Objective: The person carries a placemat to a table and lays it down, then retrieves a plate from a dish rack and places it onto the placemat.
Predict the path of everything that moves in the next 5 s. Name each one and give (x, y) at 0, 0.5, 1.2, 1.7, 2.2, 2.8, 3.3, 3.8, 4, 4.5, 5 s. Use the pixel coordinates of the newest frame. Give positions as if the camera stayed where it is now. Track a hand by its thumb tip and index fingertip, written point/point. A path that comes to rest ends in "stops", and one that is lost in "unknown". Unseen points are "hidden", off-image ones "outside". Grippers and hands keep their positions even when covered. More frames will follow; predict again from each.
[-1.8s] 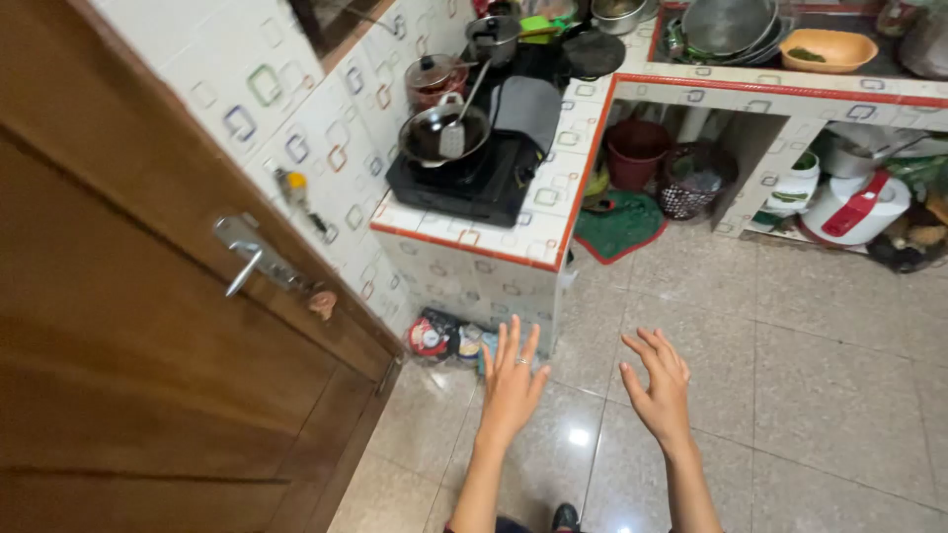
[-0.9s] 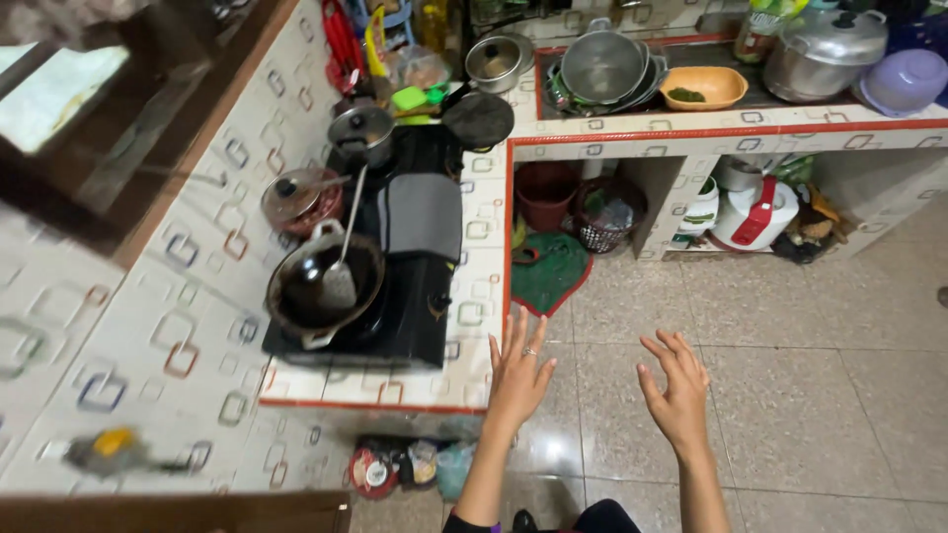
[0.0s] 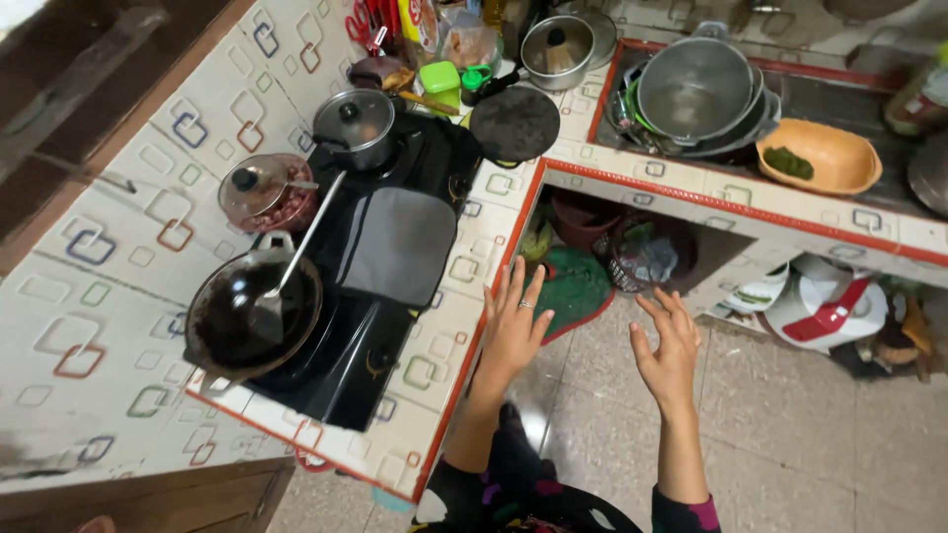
yellow and grey cloth placemat with black trim: (401, 247) (401, 247) (401, 247) (401, 247) (401, 241) (418, 164) (566, 150) (724, 131) (779, 159) (841, 190) (831, 303)
left hand: (552, 313)/(541, 267) (517, 190)/(502, 152) (396, 205)/(360, 191) (404, 249)/(365, 250) (408, 232)/(380, 236) (400, 166)/(403, 162) (541, 105)/(566, 106) (714, 70)/(739, 79) (777, 89)/(807, 99) (848, 93)/(870, 114) (901, 194)/(907, 225)
right hand: (633, 326)/(642, 299) (567, 188)/(568, 164) (416, 167)/(399, 147) (406, 199)/(387, 181) (401, 201)/(392, 202) (432, 153)/(421, 149) (585, 133)/(569, 148) (734, 136)/(717, 141) (777, 149)/(760, 151) (901, 205)/(903, 192) (878, 359)/(887, 344)

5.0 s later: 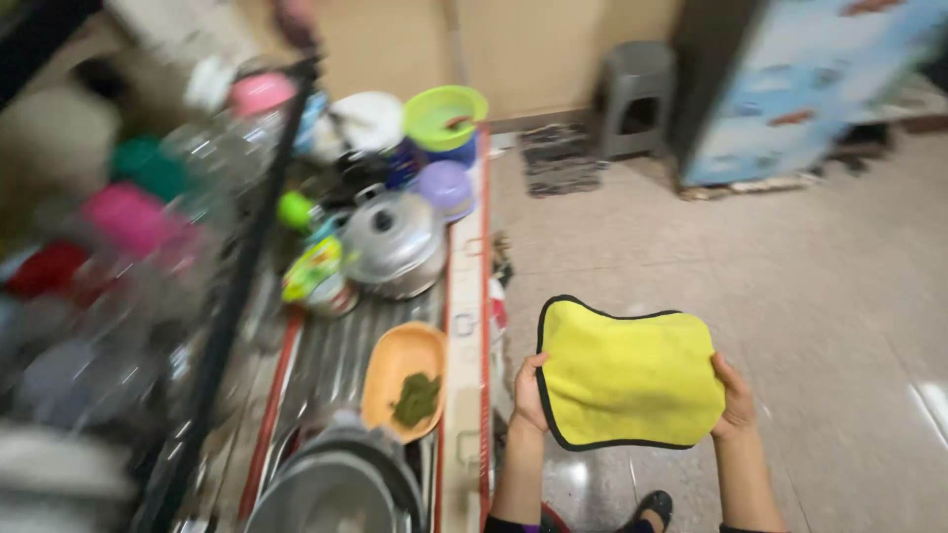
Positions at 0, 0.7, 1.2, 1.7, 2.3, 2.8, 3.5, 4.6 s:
yellow and grey cloth placemat with black trim: (628, 375) (921, 354) outside outside outside outside hidden hidden
left hand: (543, 354)/(572, 345) (797, 300)/(834, 303) outside outside outside outside outside outside
right hand: (717, 357)/(689, 347) outside outside outside outside outside unknown

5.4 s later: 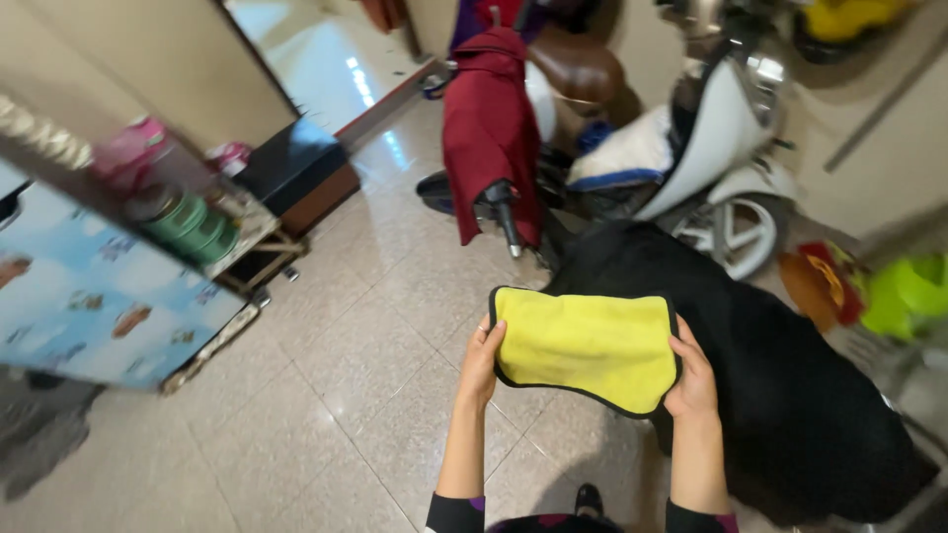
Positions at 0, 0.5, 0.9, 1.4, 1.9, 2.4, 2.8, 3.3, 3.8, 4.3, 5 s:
yellow and grey cloth placemat with black trim: (585, 346) (493, 284) (382, 242) (356, 187) (347, 135) (307, 88) (319, 66) (324, 20) outside outside outside
left hand: (503, 324)/(509, 308) (413, 286)/(424, 276) (309, 260)/(320, 250) (290, 196)/(301, 190) (290, 146)/(302, 144) (266, 96)/(265, 93) (277, 66)/(278, 63) (286, 18)/(286, 17) outside outside outside
right hand: (673, 339)/(664, 308) (558, 261)/(548, 243) (439, 210)/(428, 198) (407, 159)/(400, 154) (388, 108)/(382, 103) (340, 64)/(336, 60) (355, 45)/(353, 43) (357, 2)/(355, 3) outside outside outside

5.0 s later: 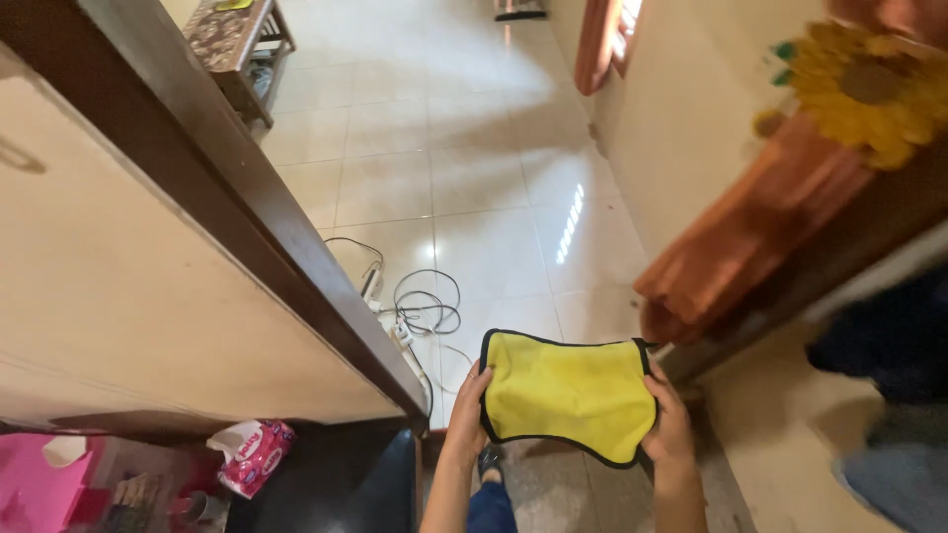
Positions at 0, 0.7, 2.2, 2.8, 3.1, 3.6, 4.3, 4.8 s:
yellow and grey cloth placemat with black trim: (569, 394) (524, 214) outside outside outside outside outside outside
left hand: (489, 371)/(499, 351) (462, 206)/(466, 200) outside outside outside outside outside outside
right hand: (651, 378)/(640, 353) (585, 198)/(577, 190) outside outside outside outside outside outside

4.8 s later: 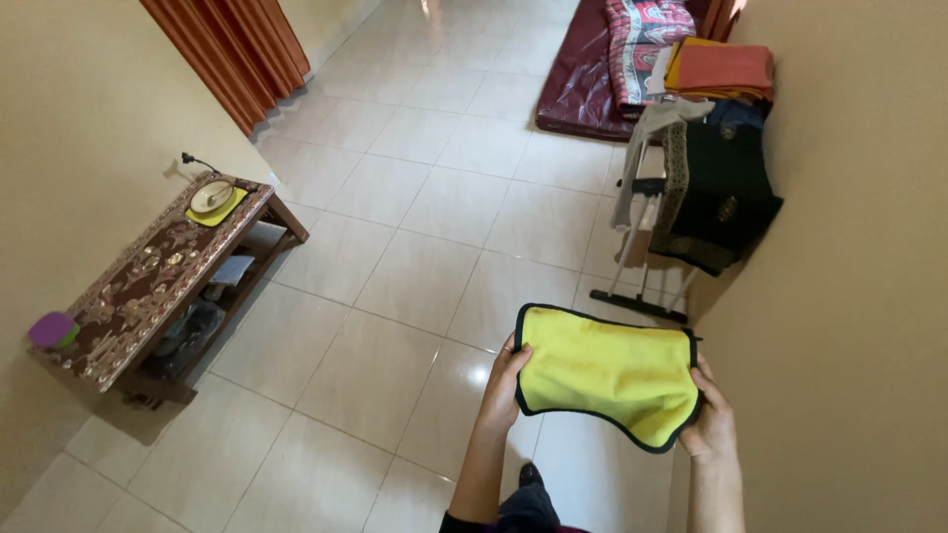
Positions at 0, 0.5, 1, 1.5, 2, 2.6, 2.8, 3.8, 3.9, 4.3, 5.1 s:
yellow and grey cloth placemat with black trim: (607, 372) (568, 230) (536, 129) (460, 109) (392, 83) (329, 58) (306, 69) (159, 98) (147, 101) (122, 115) (90, 194)
left hand: (530, 347)/(534, 326) (500, 223)/(499, 211) (482, 140)/(475, 135) (411, 121)/(412, 120) (355, 98)/(347, 100) (301, 72)/(298, 79) (280, 86)/(275, 92) (131, 119)/(125, 119) (120, 117)/(112, 118) (108, 127)/(93, 138) (66, 213)/(62, 219)
right hand: (696, 371)/(688, 347) (641, 219)/(635, 202) (588, 106)/(577, 95) (494, 80)/(482, 76) (420, 59)/(410, 58) (345, 35)/(334, 37) (322, 47)/(309, 48) (172, 77)/(157, 80) (161, 81)/(149, 85) (128, 89)/(125, 93) (107, 167)/(106, 170)

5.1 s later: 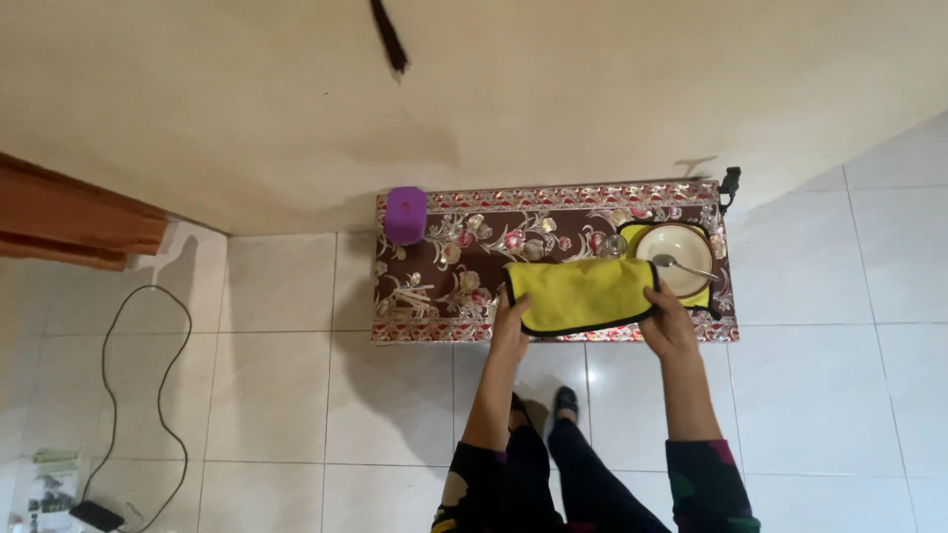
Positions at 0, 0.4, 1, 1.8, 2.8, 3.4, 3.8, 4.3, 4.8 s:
yellow and grey cloth placemat with black trim: (582, 295) (563, 272) (546, 252) (548, 260) (548, 260) hidden hidden hidden hidden
left hand: (529, 296)/(519, 275) (526, 268)/(520, 251) (516, 266)/(506, 252) (591, 278)/(584, 242) outside outside outside outside outside
right hand: (648, 292)/(642, 266) (609, 265)/(606, 246) (585, 265)/(589, 253) (678, 286)/(687, 272) outside outside outside outside outside

